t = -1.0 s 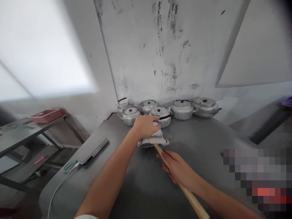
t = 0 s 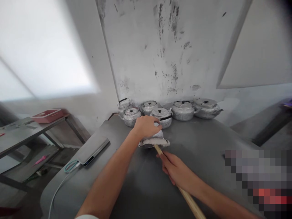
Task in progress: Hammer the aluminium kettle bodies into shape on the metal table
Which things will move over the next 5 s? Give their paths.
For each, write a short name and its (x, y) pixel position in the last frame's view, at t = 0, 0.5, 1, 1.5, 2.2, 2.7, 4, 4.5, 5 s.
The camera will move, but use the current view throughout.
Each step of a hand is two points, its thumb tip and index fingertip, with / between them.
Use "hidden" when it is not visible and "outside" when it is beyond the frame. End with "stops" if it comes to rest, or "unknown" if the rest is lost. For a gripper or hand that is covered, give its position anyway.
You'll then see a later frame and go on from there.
wooden stick: (176, 181) (177, 180) (178, 180) (177, 180) (179, 175) (179, 173) (182, 176) (180, 176) (180, 177)
right hand: (160, 153)/(158, 160) (160, 155)/(163, 167) (161, 156)/(164, 168) (161, 157)/(164, 169) (163, 163)/(162, 167) (163, 158)/(169, 169) (166, 156)/(170, 169) (165, 158)/(168, 171) (165, 159)/(167, 172)

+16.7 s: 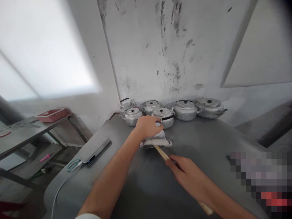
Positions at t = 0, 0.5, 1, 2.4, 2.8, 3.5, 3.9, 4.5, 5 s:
wooden stick: (182, 178) (182, 179) (182, 178) (179, 170) (177, 169) (178, 169) (182, 172) (184, 174) (183, 170)
right hand: (166, 159)/(172, 172) (167, 159)/(172, 173) (169, 159)/(173, 171) (169, 163)/(160, 157) (162, 172)/(159, 160) (163, 159)/(157, 159) (165, 160)/(159, 161) (166, 160)/(158, 159) (165, 159)/(158, 157)

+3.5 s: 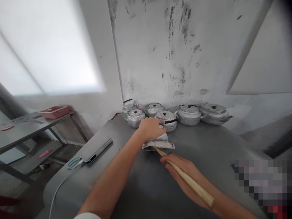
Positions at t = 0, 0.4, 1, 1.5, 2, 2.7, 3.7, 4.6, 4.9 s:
wooden stick: (182, 174) (187, 178) (189, 180) (187, 175) (185, 175) (188, 175) stops
right hand: (167, 163)/(160, 163) (169, 164)/(163, 164) (170, 164)/(162, 162) (168, 163)/(161, 160) (169, 164)/(161, 161) (170, 161)/(162, 158) stops

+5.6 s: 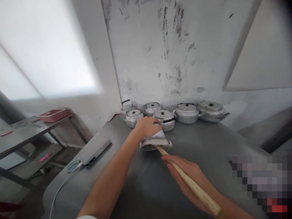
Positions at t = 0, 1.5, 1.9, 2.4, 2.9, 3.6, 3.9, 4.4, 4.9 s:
wooden stick: (187, 179) (183, 179) (185, 178) (184, 180) (185, 178) (185, 176) (187, 176) (183, 173) (181, 178)

